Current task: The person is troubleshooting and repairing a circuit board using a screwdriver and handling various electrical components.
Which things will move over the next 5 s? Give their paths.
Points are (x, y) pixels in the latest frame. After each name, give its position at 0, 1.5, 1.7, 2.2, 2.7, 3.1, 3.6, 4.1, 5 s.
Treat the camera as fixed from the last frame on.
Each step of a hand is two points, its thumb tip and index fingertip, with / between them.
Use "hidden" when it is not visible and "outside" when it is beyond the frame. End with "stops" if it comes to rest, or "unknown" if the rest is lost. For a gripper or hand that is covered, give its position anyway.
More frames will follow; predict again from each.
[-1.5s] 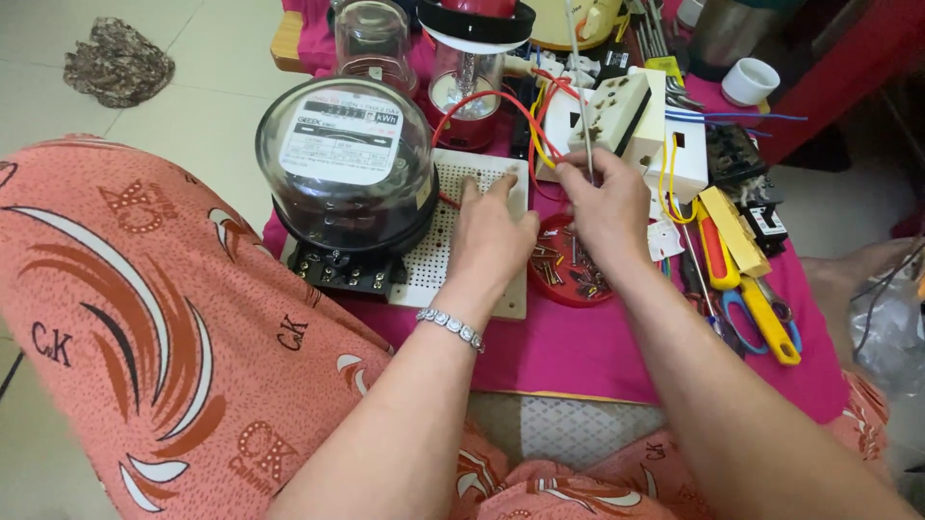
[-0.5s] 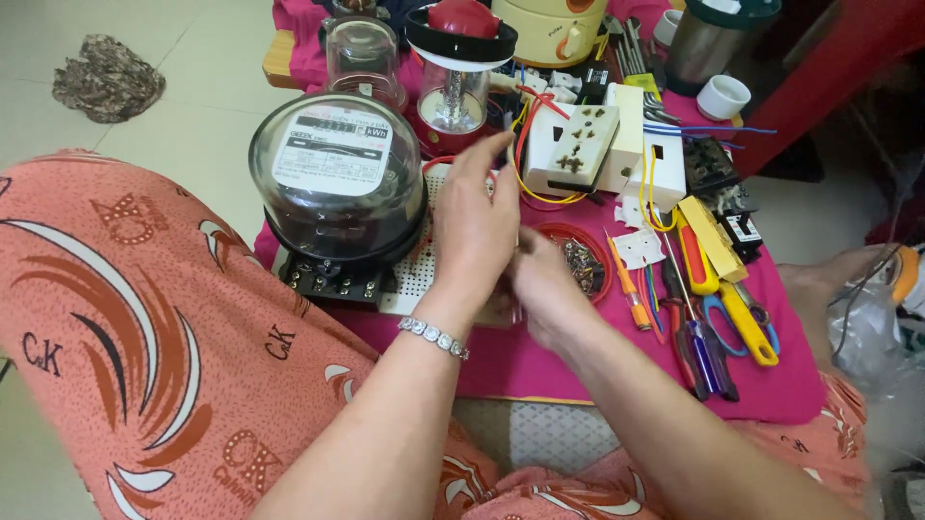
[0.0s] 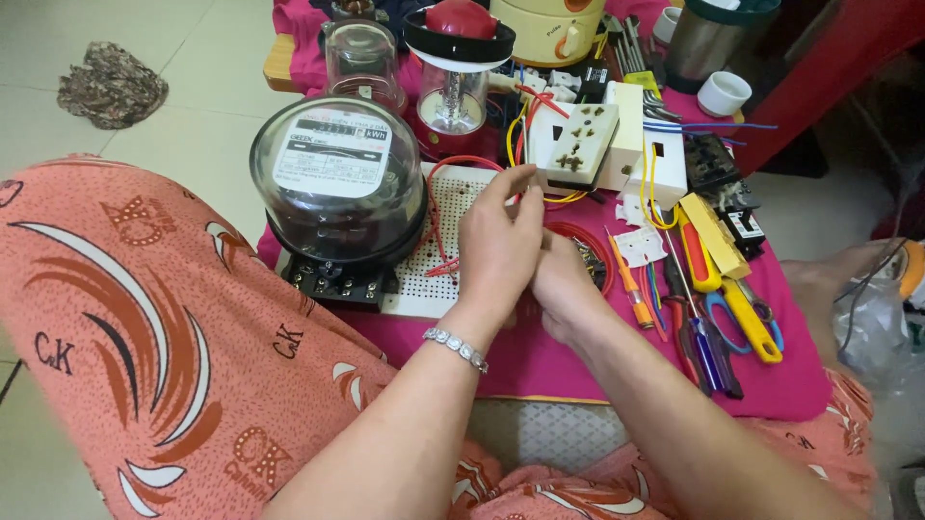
long screwdriver with red handle: hidden (634, 204) (623, 176) (641, 160) (582, 200) (599, 220) (633, 235) (621, 308) (612, 313)
cream and black multi-outlet socket: (581, 144) (581, 144) (581, 144) (599, 147) (585, 161) (569, 171) (579, 190) (581, 203) (589, 207)
left hand: (535, 194)/(536, 170) (505, 241)/(529, 228) (518, 245)/(540, 232) (540, 218)/(551, 195) (554, 187)/(526, 167) (535, 186)/(520, 177) (533, 203)/(520, 192) (537, 208)/(519, 192) (514, 194)/(530, 198)
right hand: (515, 254)/(504, 246) (604, 223)/(611, 217) (592, 162)/(596, 182) (609, 143)/(604, 160) (567, 173)/(548, 190) (568, 212)/(568, 216) (623, 287)/(627, 245) (629, 351)/(624, 309) (628, 349)/(618, 306)

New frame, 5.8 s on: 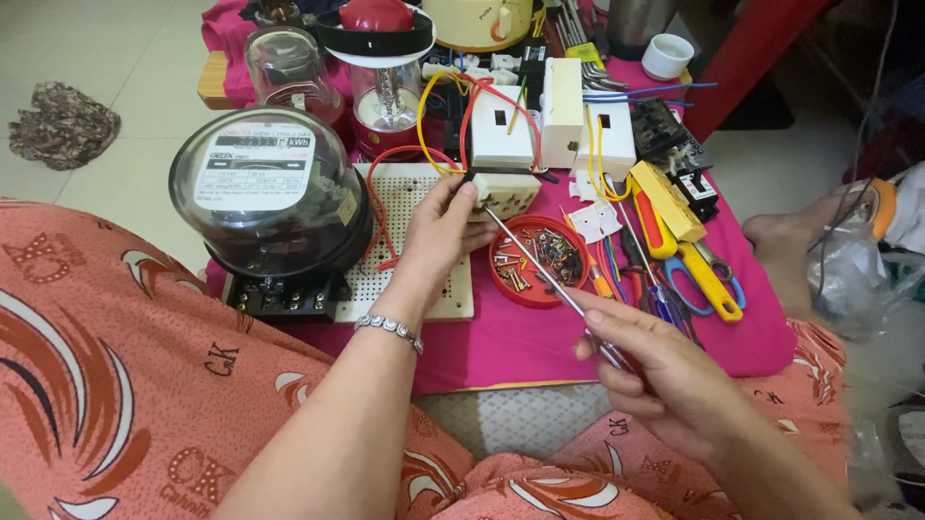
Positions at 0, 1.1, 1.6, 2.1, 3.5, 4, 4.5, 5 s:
long screwdriver with red handle: (564, 296) (570, 292) (581, 288) (580, 290) (584, 284) (609, 242) (534, 206) (566, 197)
right hand: (597, 319)/(563, 291) (603, 326)/(580, 311) (601, 321)/(593, 290) (596, 329)/(587, 296) (625, 305)/(602, 329) (585, 286)/(595, 299) (506, 207)/(506, 227) (544, 241)/(551, 235)

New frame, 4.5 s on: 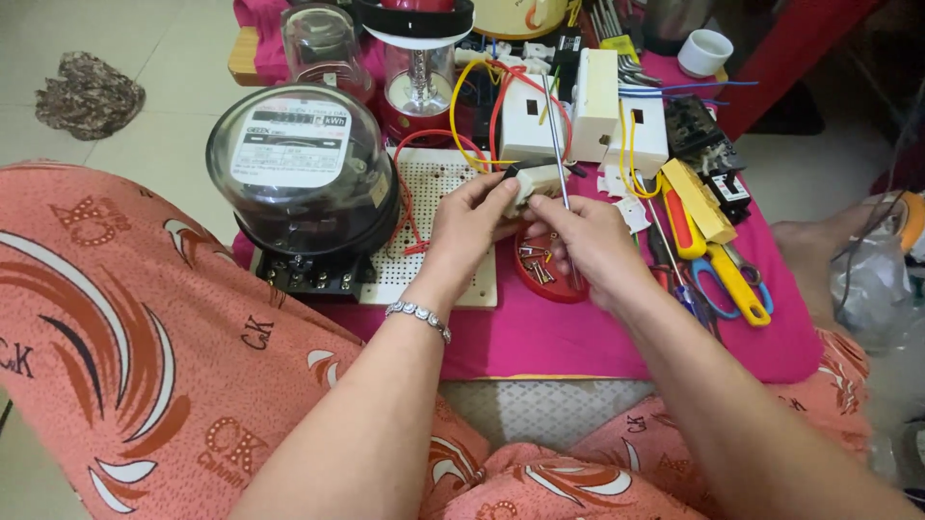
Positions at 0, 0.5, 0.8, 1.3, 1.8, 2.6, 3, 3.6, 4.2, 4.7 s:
long screwdriver with red handle: (564, 199) (595, 193) (575, 217) (614, 225) (613, 237) (603, 271) (590, 282) (591, 287) (599, 287) (603, 287)
cream and black multi-outlet socket: (533, 188) (533, 187) (532, 188) (530, 188) (517, 180) (457, 158) (471, 164) (475, 167) (483, 166) (486, 170)
left hand: (510, 180)/(509, 174) (505, 178)/(506, 174) (506, 179)/(506, 175) (495, 176)/(496, 173) (505, 177)/(486, 168) (487, 170)/(442, 169) (506, 193)/(467, 163) (494, 199)/(479, 172) (502, 202)/(488, 171) (505, 204)/(493, 177)
right hand: (535, 200)/(533, 220) (570, 236)/(576, 230) (550, 254)/(559, 245) (601, 271)/(600, 245) (621, 279)/(618, 239) (608, 305)/(600, 264) (608, 309)/(594, 280) (623, 305)/(588, 280) (637, 288)/(578, 273) (630, 292)/(588, 274)

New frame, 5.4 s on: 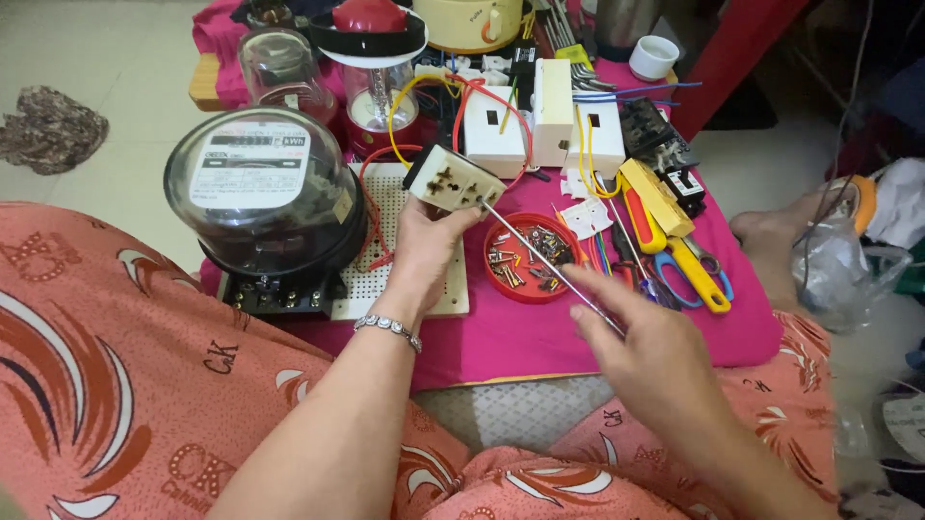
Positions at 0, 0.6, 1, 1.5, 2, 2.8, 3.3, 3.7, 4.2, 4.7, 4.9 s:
long screwdriver with red handle: (575, 290) (574, 293) (559, 279) (559, 302) (573, 286) (557, 287) (541, 297) (558, 291) (560, 292) (554, 295) (557, 285)
left hand: (473, 215)/(459, 189) (473, 223)/(464, 206) (470, 226)/(459, 208) (470, 223)/(461, 197) (470, 222)/(459, 200) (467, 221)/(455, 202) (464, 217)/(447, 192) (465, 220)/(451, 198) stops
right hand: (578, 317)/(570, 270) (609, 306)/(573, 288) (594, 333)/(572, 274) (607, 313)/(552, 301) (594, 330)/(576, 277) (579, 332)/(566, 271) (564, 317)/(527, 288) (560, 328)/(553, 281) (572, 325)/(552, 276) (588, 305)/(552, 280) (580, 328)/(558, 269)

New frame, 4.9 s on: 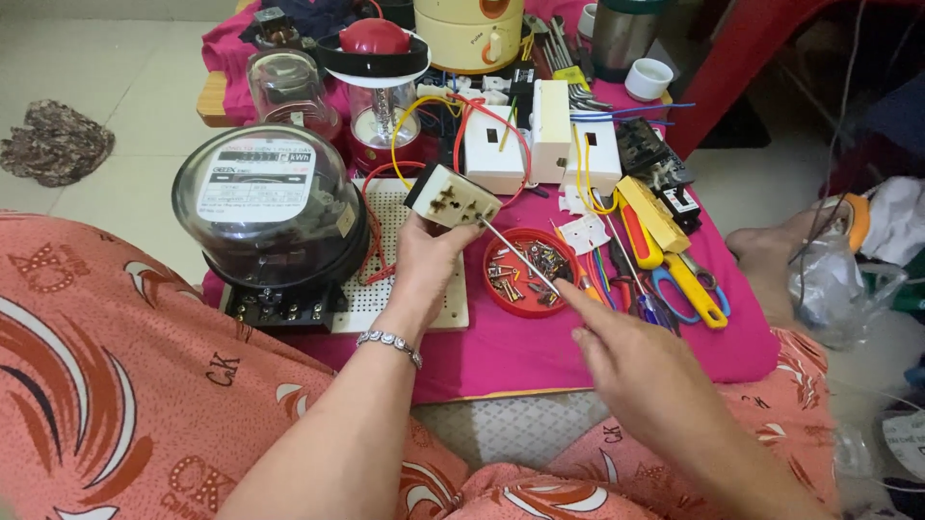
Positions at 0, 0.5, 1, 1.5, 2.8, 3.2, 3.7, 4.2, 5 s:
long screwdriver with red handle: (561, 295) (552, 307) (556, 304) (565, 300) (560, 297) (565, 287) (565, 301) (569, 299) (585, 291)
right hand: (583, 338)/(562, 279) (583, 324)/(544, 294) (593, 322)/(551, 298) (595, 324)/(561, 294) (602, 316)/(566, 294) (595, 338)/(568, 279) (581, 335)/(566, 297) (610, 319)/(583, 317) (594, 326)/(588, 283)

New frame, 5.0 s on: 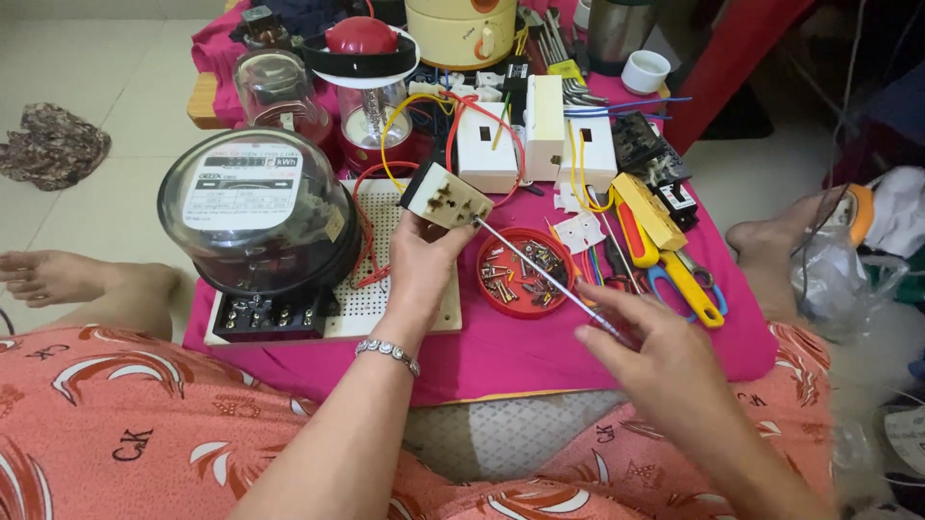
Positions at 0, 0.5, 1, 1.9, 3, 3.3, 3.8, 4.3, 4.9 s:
long screwdriver with red handle: (575, 300) (573, 298) (573, 300) (567, 296) (528, 202) (531, 197) (538, 202) (549, 231) (528, 219)
cream and black multi-outlet socket: (445, 198) (447, 199) (447, 199) (443, 195) (468, 198) (470, 198) (463, 195) (435, 191) (456, 198)
left hand: (467, 232)/(449, 208) (468, 233)/(450, 210) (468, 233)/(450, 210) (472, 233)/(446, 202) (494, 242)/(471, 213) (497, 238)/(474, 211) (489, 232)/(462, 206) (455, 207)/(433, 201) (475, 211)/(458, 210)
right hand: (584, 337)/(579, 292) (597, 321)/(577, 309) (595, 325)/(580, 304) (590, 334)/(571, 311) (503, 220)/(502, 235) (500, 223)/(505, 230) (508, 229)/(516, 233) (531, 265)/(538, 264) (485, 251)/(519, 197)

